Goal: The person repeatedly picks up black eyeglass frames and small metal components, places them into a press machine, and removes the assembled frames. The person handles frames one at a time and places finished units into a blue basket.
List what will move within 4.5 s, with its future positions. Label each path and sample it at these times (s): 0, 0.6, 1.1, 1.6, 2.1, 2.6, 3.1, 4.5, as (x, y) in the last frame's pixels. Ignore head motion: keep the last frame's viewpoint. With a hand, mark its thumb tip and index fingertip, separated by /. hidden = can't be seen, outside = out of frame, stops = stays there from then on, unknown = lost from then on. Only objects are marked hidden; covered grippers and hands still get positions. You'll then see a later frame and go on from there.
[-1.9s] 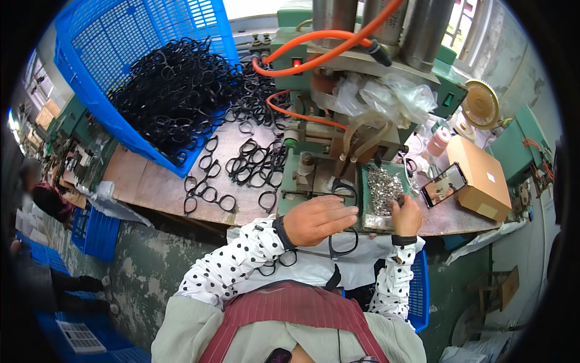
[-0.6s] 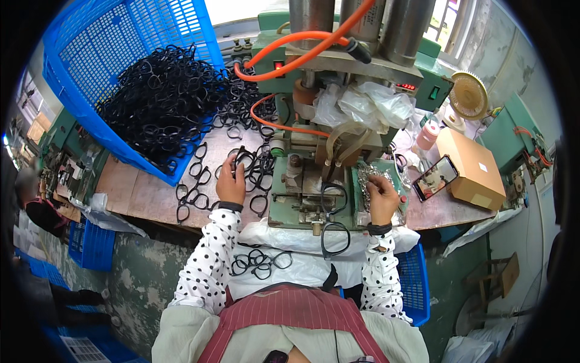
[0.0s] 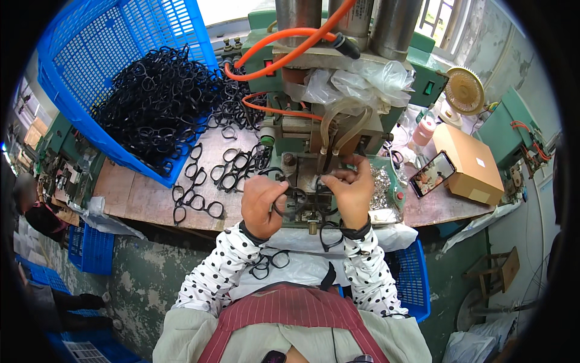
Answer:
black eyeglass frame: (284, 188) (331, 217) (330, 218) (329, 217) (329, 217) (329, 217) hidden hidden
black eyeglass frame: hidden hidden hidden hidden (255, 168) (259, 162) (255, 142) (330, 219)
left hand: (283, 195)/(285, 184) (323, 224)/(340, 215) (326, 225)/(339, 216) (239, 174)/(238, 170) (258, 170)/(251, 166) (251, 168)/(250, 156) (274, 151)/(266, 131) (257, 176)/(264, 170)
right hand: (325, 176)/(343, 160) (379, 180)/(390, 172) (378, 184)/(380, 183) (377, 185)/(379, 182) (347, 184)/(348, 174) (327, 180)/(339, 164) (322, 175)/(342, 157) (380, 186)/(381, 184)

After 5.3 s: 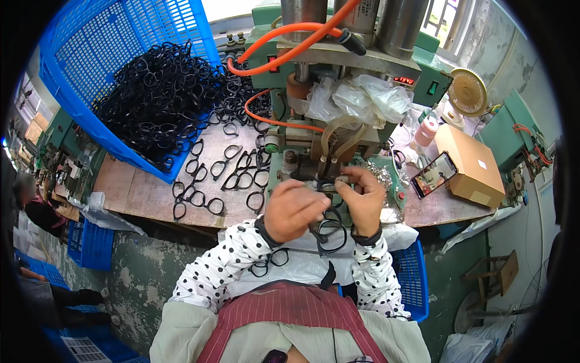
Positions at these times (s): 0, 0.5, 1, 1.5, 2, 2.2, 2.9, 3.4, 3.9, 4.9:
black eyeglass frame: (317, 214) (317, 228) (330, 217) (330, 219) (330, 219) (330, 219) (330, 219) hidden hidden hidden
black eyeglass frame: (237, 172) (237, 172) (237, 172) (237, 172) (232, 171) (227, 165) (255, 161) (278, 139) (330, 215) (336, 214)
left hand: (321, 214)/(328, 200) (328, 241)/(338, 228) (326, 225)/(344, 216) (290, 210)/(294, 196) (228, 183)/(227, 178) (233, 164)/(230, 160) (256, 162)/(252, 156) (276, 148)/(277, 142) (323, 223)/(341, 212) (207, 210)/(210, 204)
right hand: (339, 183)/(342, 171) (323, 174)/(341, 154) (375, 188)/(380, 183) (373, 188)/(378, 186) (384, 185)/(385, 183) (375, 181)/(376, 176) (324, 174)/(340, 162) (324, 172)/(347, 161) (384, 186)/(392, 182) (380, 186)/(379, 183)

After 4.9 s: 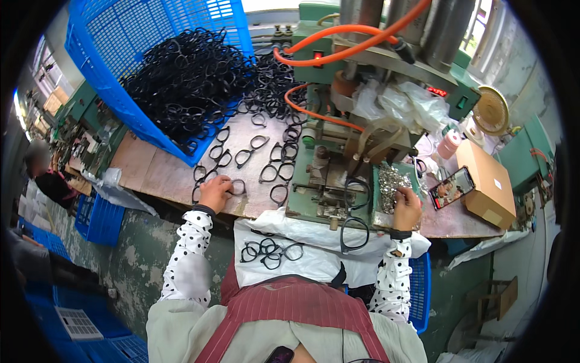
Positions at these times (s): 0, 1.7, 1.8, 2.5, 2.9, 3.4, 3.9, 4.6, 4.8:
black eyeglass frame: (227, 187) (359, 216) (356, 215) (358, 217) (358, 217) (358, 217) hidden hidden hidden
black eyeglass frame: (250, 150) (250, 150) (250, 150) (248, 149) (310, 176) (347, 212) (359, 214) stops
left hand: (226, 197)/(231, 191) (348, 226)/(369, 220) (351, 225)/(370, 219) (256, 160)/(257, 158) (309, 185)/(314, 180) (347, 226)/(363, 218) (345, 226)/(369, 217) (307, 167)/(308, 153) (288, 140)/(288, 135)
right hand: (400, 193)/(400, 190) (396, 191)/(399, 190) (399, 191)/(401, 190) (400, 193)/(402, 190) (378, 180)/(379, 171) (356, 177)/(372, 163) (404, 184)/(416, 178) (399, 194)/(401, 195) (396, 190)/(398, 190)

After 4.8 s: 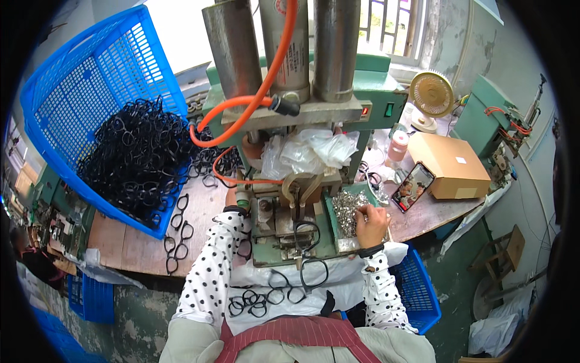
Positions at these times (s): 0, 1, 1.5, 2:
black eyeglass frame: hidden (243, 213) (259, 199) (220, 249)
left hand: (255, 188)/(254, 184) (245, 217)/(244, 213) (255, 204)/(259, 195) (222, 248)/(224, 239)
right hand: (365, 215)/(367, 215) (325, 220)/(327, 209) (310, 214)/(326, 193) (397, 208)/(409, 203)

